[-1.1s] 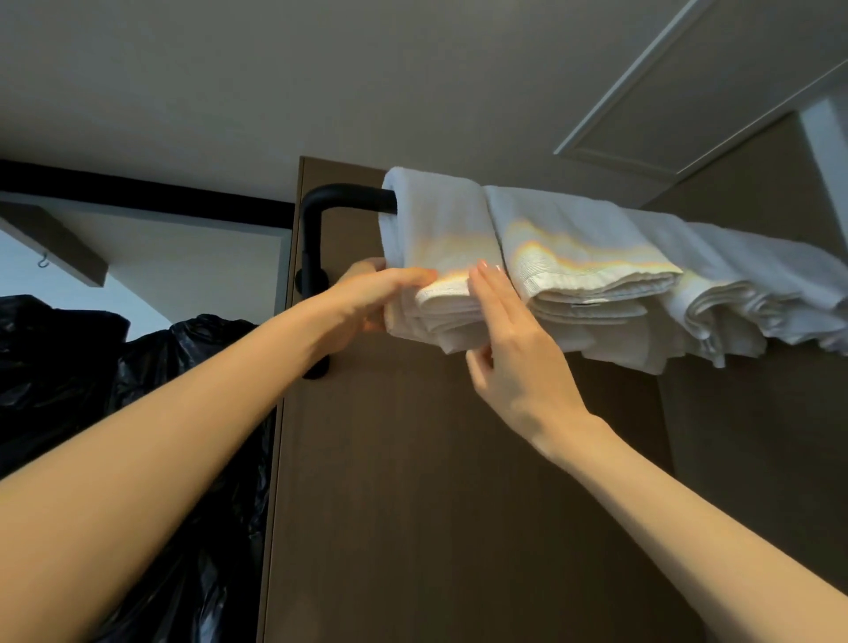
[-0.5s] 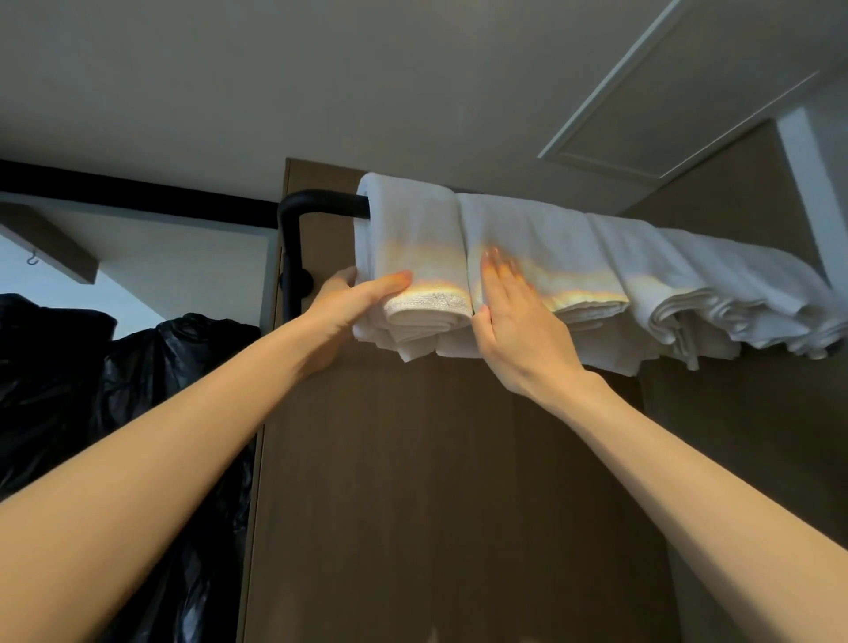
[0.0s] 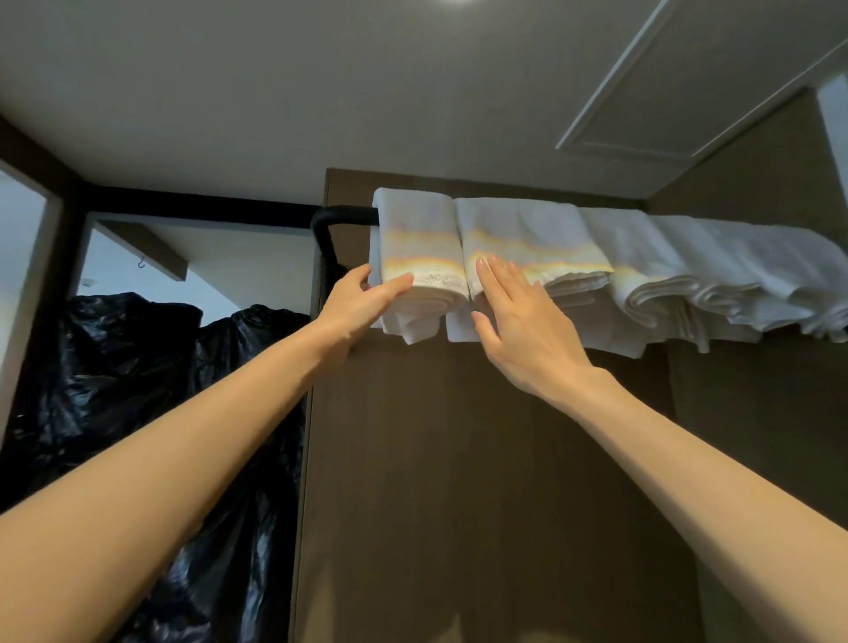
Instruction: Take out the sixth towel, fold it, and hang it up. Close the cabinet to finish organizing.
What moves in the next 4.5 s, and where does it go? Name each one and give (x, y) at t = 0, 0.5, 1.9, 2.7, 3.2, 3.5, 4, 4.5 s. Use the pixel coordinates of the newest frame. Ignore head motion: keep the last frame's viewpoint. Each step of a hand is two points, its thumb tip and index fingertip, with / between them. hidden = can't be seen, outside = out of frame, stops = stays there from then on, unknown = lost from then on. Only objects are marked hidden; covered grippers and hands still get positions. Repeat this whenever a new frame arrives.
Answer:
left hand: (413, 274)/(382, 259) (418, 357)/(392, 289) outside unknown
right hand: (473, 307)/(480, 253) (534, 375)/(534, 293) outside unknown

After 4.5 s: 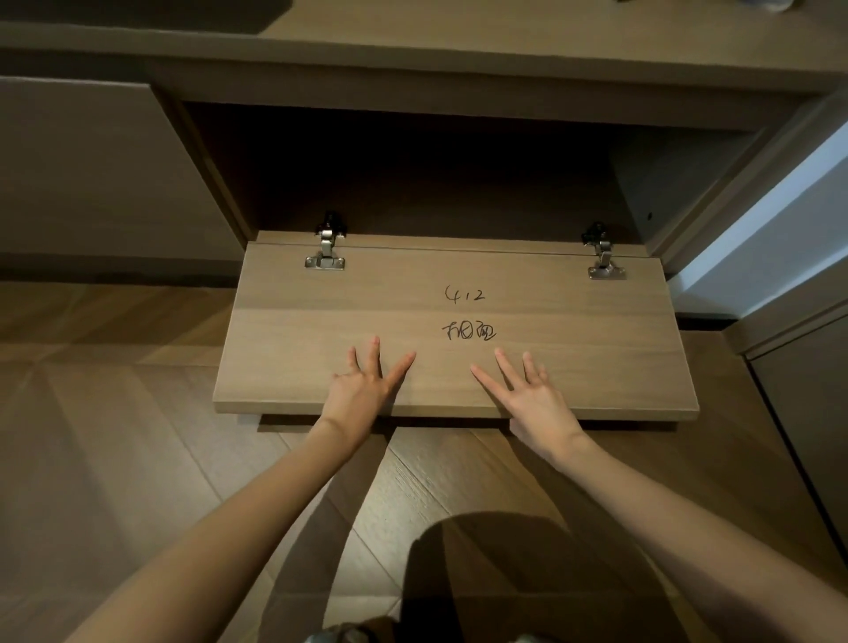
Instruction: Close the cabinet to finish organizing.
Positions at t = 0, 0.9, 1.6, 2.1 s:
wooden drop-down cabinet door: (456, 329) (479, 238) (474, 189) (470, 186)
left hand: (360, 398)/(409, 345) (341, 222)/(382, 106) (357, 109)/(360, 22) (355, 100)/(360, 17)
right hand: (528, 405)/(474, 360) (589, 221)/(564, 131) (569, 121)/(558, 37) (563, 117)/(556, 43)

